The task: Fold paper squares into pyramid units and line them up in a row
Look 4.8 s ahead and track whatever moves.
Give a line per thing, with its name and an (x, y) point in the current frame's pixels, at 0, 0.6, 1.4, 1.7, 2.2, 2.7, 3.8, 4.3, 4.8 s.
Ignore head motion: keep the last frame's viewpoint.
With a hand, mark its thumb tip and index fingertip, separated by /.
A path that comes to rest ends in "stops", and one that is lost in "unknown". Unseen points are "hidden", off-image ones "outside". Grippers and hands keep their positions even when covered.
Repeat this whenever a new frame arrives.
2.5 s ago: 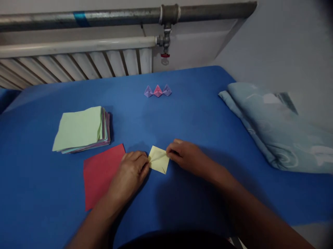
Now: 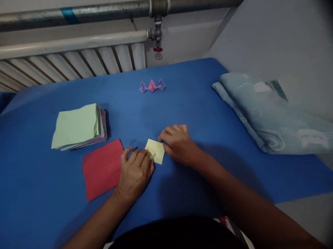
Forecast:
yellow folded origami paper: (155, 151) (153, 152) (153, 152) (153, 152) (152, 151) (152, 152) (153, 155) (155, 158) (154, 162)
left hand: (151, 158)/(154, 154) (146, 156)/(149, 153) (146, 154)/(145, 154) (146, 152)/(144, 154) (146, 151)/(142, 154) (143, 152)/(143, 148) (146, 148)/(148, 146) (151, 153)/(150, 147) (146, 159)/(146, 158)
right hand: (165, 144)/(160, 144) (155, 152)/(152, 153) (154, 151)/(155, 152) (152, 150)/(155, 152) (153, 148)/(155, 150) (155, 148)/(149, 145) (164, 133)/(163, 125) (164, 134)/(162, 128) (165, 135)/(162, 130)

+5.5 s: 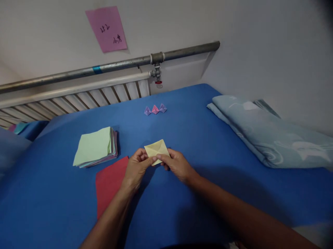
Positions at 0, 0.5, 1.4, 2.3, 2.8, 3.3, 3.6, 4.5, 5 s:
yellow folded origami paper: (157, 151) (158, 155) (158, 164) (157, 161) (157, 161) (158, 161) (158, 161) (155, 164) (152, 164)
left hand: (158, 156)/(153, 153) (153, 157)/(154, 158) (153, 172)/(155, 168) (152, 162)/(150, 166) (152, 162)/(149, 167) (153, 162)/(148, 166) (152, 162)/(152, 162) (150, 173)/(157, 165) (144, 176)/(150, 166)
right hand: (157, 155)/(159, 159) (160, 156)/(162, 162) (164, 171)/(161, 166) (165, 160)/(167, 164) (165, 160)/(168, 164) (165, 160)/(168, 163) (165, 160)/(168, 161) (155, 160)/(151, 163) (156, 164)/(153, 163)

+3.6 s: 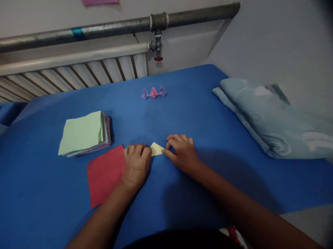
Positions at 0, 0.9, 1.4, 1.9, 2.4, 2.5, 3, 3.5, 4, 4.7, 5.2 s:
yellow folded origami paper: (157, 149) (153, 154) (149, 153) (150, 154) (151, 153) (151, 152) (157, 150) (161, 150) (161, 149) (148, 138) (148, 140)
left hand: (150, 151)/(150, 150) (147, 162)/(155, 154) (141, 166)/(148, 155) (140, 167)/(147, 155) (140, 167)/(148, 155) (140, 167)/(148, 156) (152, 152)/(156, 153) (157, 154)/(157, 151) (156, 151)/(157, 151) (146, 141)/(145, 147) (148, 141)/(146, 139)
right hand: (164, 149)/(167, 150) (153, 149)/(149, 152) (154, 153)/(151, 152) (154, 153)/(151, 153) (156, 151)/(152, 150) (158, 151)/(152, 149) (157, 149)/(153, 149) (164, 135)/(163, 133) (164, 135)/(163, 133) (149, 143)/(153, 139) (151, 141)/(151, 143)

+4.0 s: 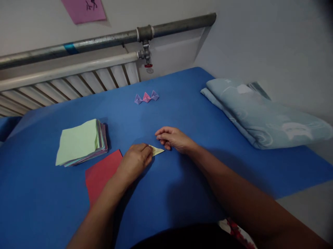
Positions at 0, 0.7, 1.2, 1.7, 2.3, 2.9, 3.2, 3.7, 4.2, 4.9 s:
yellow folded origami paper: (156, 151) (142, 141) (143, 143) (143, 146) (141, 143) (137, 145) (139, 145) (138, 145) (142, 147) (143, 148)
left hand: (151, 153)/(153, 153) (141, 144)/(141, 150) (143, 144)/(141, 142) (139, 144)/(140, 141) (134, 144)/(138, 141) (138, 145)/(131, 139) (139, 146)/(137, 142) (140, 147)/(141, 147) (140, 150)/(143, 150) (141, 150)/(144, 148)
right hand: (158, 137)/(157, 135) (144, 145)/(147, 142) (146, 143)/(145, 146) (147, 142)/(144, 140) (147, 141)/(144, 142) (144, 145)/(146, 140) (145, 145)/(146, 138) (147, 146)/(146, 140) (148, 144)/(145, 143) (149, 145)/(146, 145)

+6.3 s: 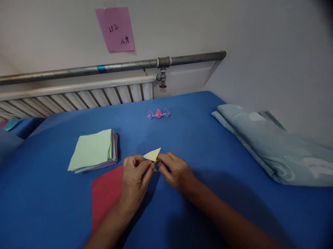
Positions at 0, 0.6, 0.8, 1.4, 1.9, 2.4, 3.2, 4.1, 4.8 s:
yellow folded origami paper: (153, 156) (155, 156) (153, 156) (151, 159) (151, 163) (154, 165) (155, 172) (154, 167) (152, 175)
left hand: (151, 164)/(153, 163) (153, 167)/(154, 171) (152, 167)/(153, 170) (147, 161)/(147, 164) (149, 160)/(147, 163) (150, 161)/(150, 160) (152, 164)/(150, 165) (153, 163)/(148, 162) (155, 164)/(150, 173)
right hand: (161, 162)/(155, 161) (161, 161)/(158, 162) (160, 160)/(158, 162) (162, 159)/(160, 157) (156, 166)/(155, 158) (159, 161)/(156, 161) (157, 163)/(158, 164) (155, 165)/(155, 155) (152, 173)/(151, 162)

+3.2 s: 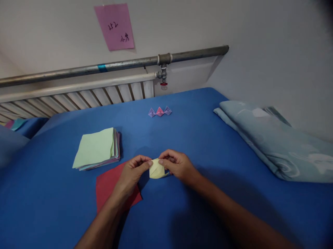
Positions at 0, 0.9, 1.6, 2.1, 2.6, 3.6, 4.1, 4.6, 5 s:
left hand: (154, 161)/(152, 162) (155, 161)/(150, 159) (157, 162)/(152, 170) (150, 156)/(148, 167) (154, 159)/(151, 167) (152, 171)/(153, 172) (149, 178)/(155, 177) (147, 178)/(153, 177) (152, 180)/(152, 177)
right hand: (159, 160)/(159, 161) (156, 163)/(156, 152) (154, 170)/(153, 160) (152, 173)/(154, 177) (152, 166)/(154, 166) (160, 170)/(160, 172) (161, 180)/(157, 176) (159, 181)/(158, 177) (160, 179)/(159, 179)

